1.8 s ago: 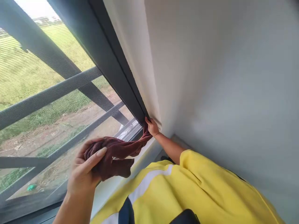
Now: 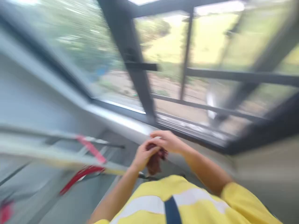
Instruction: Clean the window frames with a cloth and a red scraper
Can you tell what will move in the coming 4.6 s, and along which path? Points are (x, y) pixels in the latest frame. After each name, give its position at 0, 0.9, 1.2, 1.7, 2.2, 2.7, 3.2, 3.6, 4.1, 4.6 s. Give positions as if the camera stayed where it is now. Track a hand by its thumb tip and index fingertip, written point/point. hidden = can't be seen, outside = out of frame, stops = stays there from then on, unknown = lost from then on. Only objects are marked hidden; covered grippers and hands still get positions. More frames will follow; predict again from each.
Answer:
maroon cloth: (155, 157) (121, 172) (129, 168) (171, 167) (197, 165) (201, 162) (197, 161) (200, 162) (201, 163) (201, 165)
red scraper: hidden hidden (80, 119) (179, 149) (206, 157) (215, 157) (213, 148) (212, 147) (214, 147) (215, 147)
left hand: (159, 147)/(158, 144) (125, 161)/(125, 153) (136, 156)/(138, 149) (178, 154)/(177, 154) (211, 163)/(205, 164) (209, 160)/(202, 153) (201, 156)/(194, 151) (202, 156)/(196, 151) (202, 158)/(196, 154) (204, 160)/(198, 156)

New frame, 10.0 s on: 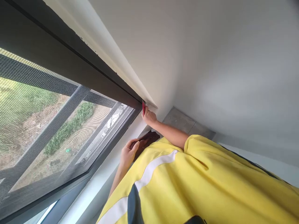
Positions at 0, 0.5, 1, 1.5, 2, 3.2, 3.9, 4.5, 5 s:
maroon cloth: (145, 141) (146, 140) (145, 141) (146, 141) (148, 140) (147, 140) (142, 143) (134, 160) (132, 172)
red scraper: (144, 108) (143, 106) (144, 105) (144, 105) (143, 105) (143, 104) (143, 105) (138, 125) (132, 127)
left hand: (139, 142)/(139, 142) (139, 142)/(138, 141) (138, 143)/(138, 142) (140, 142)/(139, 141) (141, 141)/(140, 140) (140, 141)/(140, 140) (137, 143)/(137, 142) (129, 157)/(131, 155) (127, 164)/(130, 161)
right hand: (142, 112)/(146, 109) (142, 111)/(145, 108) (144, 109)/(146, 107) (143, 109)/(145, 106) (143, 110)/(144, 107) (143, 109)/(145, 106) (142, 110)/(144, 107) (136, 125)/(136, 127) (131, 124)/(130, 125)

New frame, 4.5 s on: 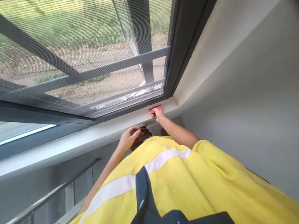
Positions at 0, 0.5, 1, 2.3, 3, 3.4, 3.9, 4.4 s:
maroon cloth: (141, 136) (134, 144) (131, 140) (136, 143) (131, 143) stops
red scraper: (156, 110) (149, 108) (152, 108) (151, 111) (147, 110) (140, 115) (145, 112) (147, 112)
left hand: (140, 131)/(140, 130) (135, 134)/(135, 134) (131, 134)/(133, 134) (136, 137)/(137, 137) (131, 137)/(133, 136) (131, 138)/(133, 136) stops
right hand: (153, 110)/(153, 111) (149, 106)/(149, 106) (151, 106)/(151, 107) (151, 111)/(150, 112) (148, 111)/(147, 112) (140, 116)/(140, 117) (144, 113)/(144, 114) (147, 112)/(147, 113)

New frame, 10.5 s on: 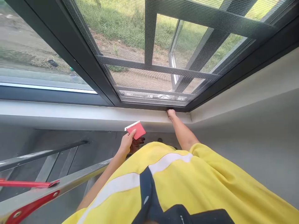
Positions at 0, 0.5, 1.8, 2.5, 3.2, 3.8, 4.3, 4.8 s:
maroon cloth: (136, 144) (136, 145) (134, 149) (149, 137) (132, 141) (175, 123) (173, 125) (171, 126)
red scraper: (135, 130) (135, 131) (135, 132) (169, 120) (117, 125) (168, 116) (170, 116) (173, 117)
left hand: (136, 130)/(136, 130) (135, 130)/(136, 132) (135, 132)/(136, 132) (152, 132)/(149, 128) (114, 125)/(128, 125) (167, 115)/(172, 120) (169, 116)/(174, 120) (171, 117)/(176, 122)
right hand: (166, 111)/(166, 111) (168, 115)/(172, 113) (142, 133)/(139, 132) (168, 121)/(169, 122) (137, 126)/(133, 130) (191, 119)/(193, 115) (183, 117)/(182, 115) (180, 115)/(181, 115)

